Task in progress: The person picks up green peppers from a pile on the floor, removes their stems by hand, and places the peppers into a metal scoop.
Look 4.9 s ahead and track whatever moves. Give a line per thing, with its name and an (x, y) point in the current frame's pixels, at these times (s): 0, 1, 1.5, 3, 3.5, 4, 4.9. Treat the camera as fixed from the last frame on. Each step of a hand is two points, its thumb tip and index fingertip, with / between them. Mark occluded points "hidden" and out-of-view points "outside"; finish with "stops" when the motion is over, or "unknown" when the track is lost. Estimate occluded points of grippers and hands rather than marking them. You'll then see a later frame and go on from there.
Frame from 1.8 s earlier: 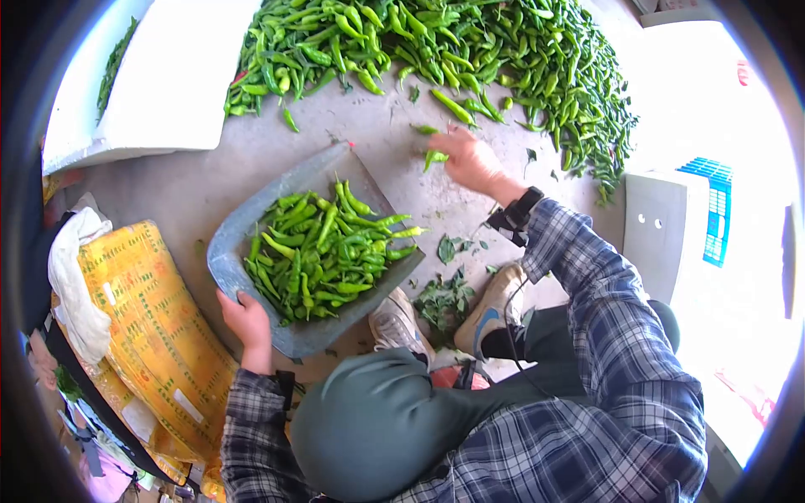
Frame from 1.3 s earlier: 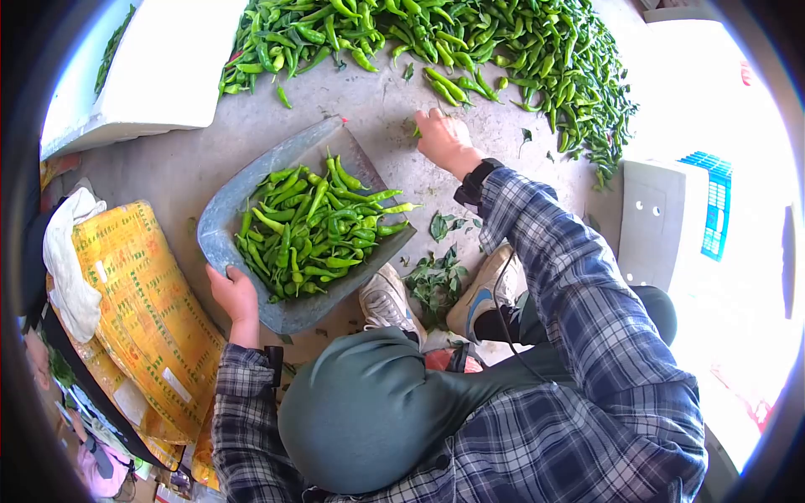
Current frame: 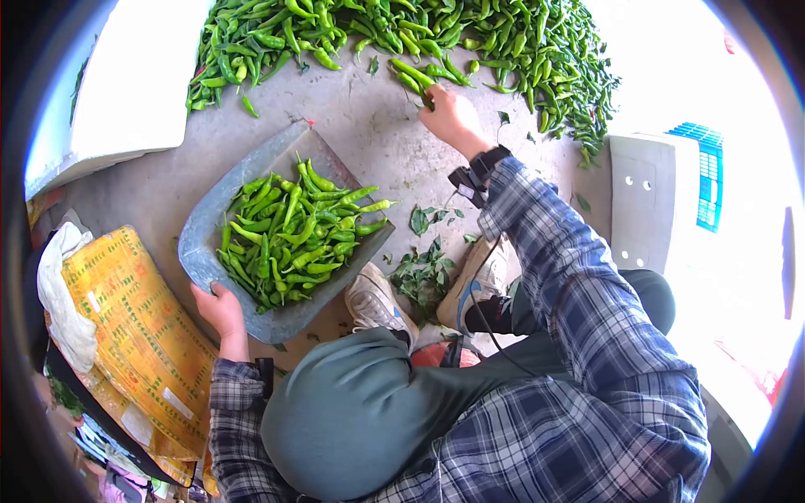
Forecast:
dark green pepper: hidden hidden hidden hidden hidden (390, 67) (362, 163)
handful of long green peppers: (411, 77) (411, 77) (411, 77) (433, 97) hidden hidden hidden
right hand: (426, 109)/(431, 101) (534, 238)/(541, 234) (418, 121)/(418, 118) (426, 95)/(434, 89) (383, 33)/(386, 21) (424, 63)/(414, 61) (378, 46)/(386, 42)

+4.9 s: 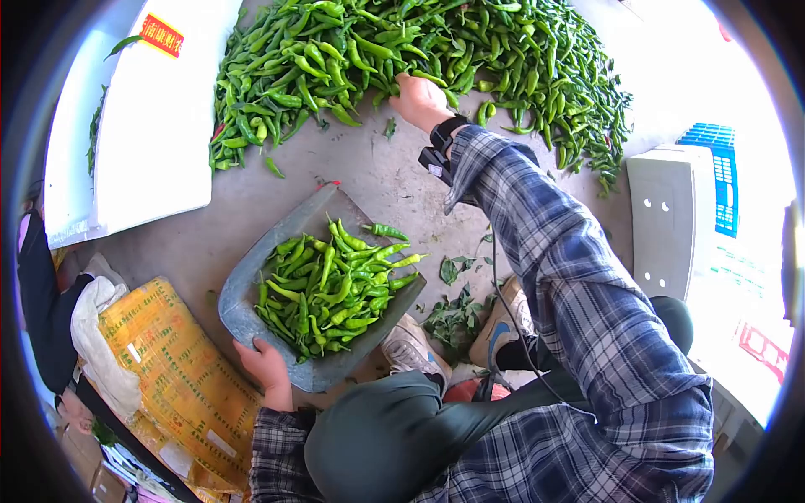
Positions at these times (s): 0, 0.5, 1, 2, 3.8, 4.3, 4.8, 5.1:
bunch of green peppers: hidden hidden hidden (420, 295) (398, 338) (373, 353) (354, 351) (353, 348)
dark green pepper: (387, 231) (387, 231) (387, 231) (387, 231) (387, 231) (387, 231) (387, 231) (372, 225)
left hand: (254, 339)/(238, 333) (256, 338)/(239, 331) (255, 339)/(240, 331) (263, 338)/(226, 337) (420, 347)/(415, 343) (381, 352)/(386, 328) (363, 346)/(366, 328) (368, 349)/(369, 333)
right hand: (395, 100)/(403, 94) (454, 116)/(458, 116) (430, 136)/(429, 125) (410, 306)/(415, 299) (409, 336)/(391, 317) (391, 224)/(390, 206) (433, 210)/(434, 210) (382, 231)/(384, 214)

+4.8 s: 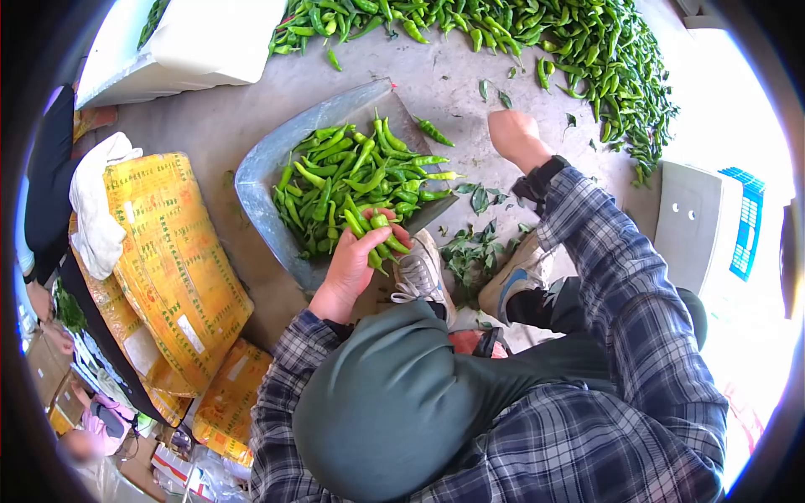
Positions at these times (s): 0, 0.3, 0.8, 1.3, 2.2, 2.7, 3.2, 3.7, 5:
metal scoop: (340, 184) (340, 184) (340, 184) (340, 184) (340, 184) (340, 184) (340, 184) (340, 184) (304, 183)
bunch of green peppers: (374, 236) (374, 232) (367, 246) (385, 264) (536, 238) (633, 221) (712, 182) (715, 200) hidden
left hand: (385, 231)/(392, 215) (390, 233)/(395, 220) (381, 229)/(388, 222) (412, 277)/(411, 258) (501, 84)/(494, 89) (645, 312)/(618, 181) (382, 350)/(385, 346) (411, 353)/(408, 350) (419, 335)/(411, 331)
right hand: (482, 131)/(482, 132) (427, 137)/(433, 122) (387, 252)/(381, 230) (401, 303)/(385, 236) (654, 209)/(576, 177) (669, 193)/(645, 191) (731, 169)/(716, 150) (739, 185)/(725, 161) unknown

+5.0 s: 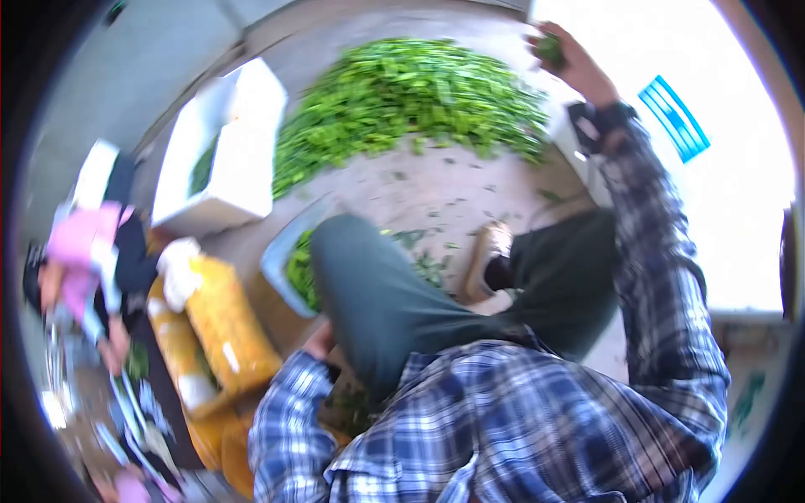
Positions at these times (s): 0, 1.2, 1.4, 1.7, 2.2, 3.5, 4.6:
metal scoop: (297, 258) (325, 241) (326, 247) (326, 257) (327, 261) (327, 251) (323, 252)
light green pepper: hidden hidden hidden hidden hidden (415, 187) (358, 225)
left hand: (370, 320)/(368, 323) (288, 285)/(280, 293) (288, 287)/(279, 292) (282, 288)/(282, 296) (279, 288)/(281, 302) (282, 277)/(286, 285) (281, 279)/(284, 290)
right hand: (541, 63)/(536, 28) (620, 118)/(637, 110) (549, 87)/(551, 75) (472, 109)/(484, 98) (436, 150)/(448, 134) (415, 192)/(422, 190) (358, 231)/(360, 230)

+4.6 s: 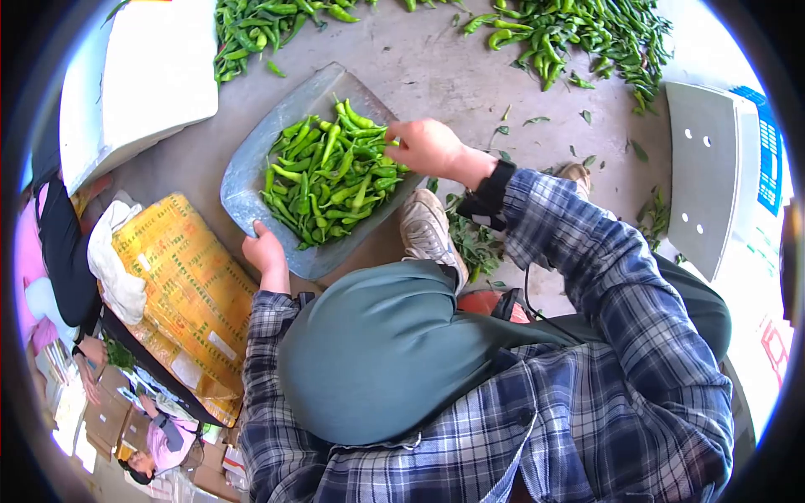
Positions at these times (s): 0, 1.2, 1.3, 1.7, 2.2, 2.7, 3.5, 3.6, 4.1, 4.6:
right hand: (392, 157)/(393, 149) (504, 89)/(504, 84) (490, 94)/(490, 85) (514, 99)/(517, 118) (496, 115)/(496, 117) (492, 97)/(488, 92) (483, 120)/(470, 132) (483, 123)/(468, 133) (475, 187)/(467, 172) (468, 200)/(471, 196)

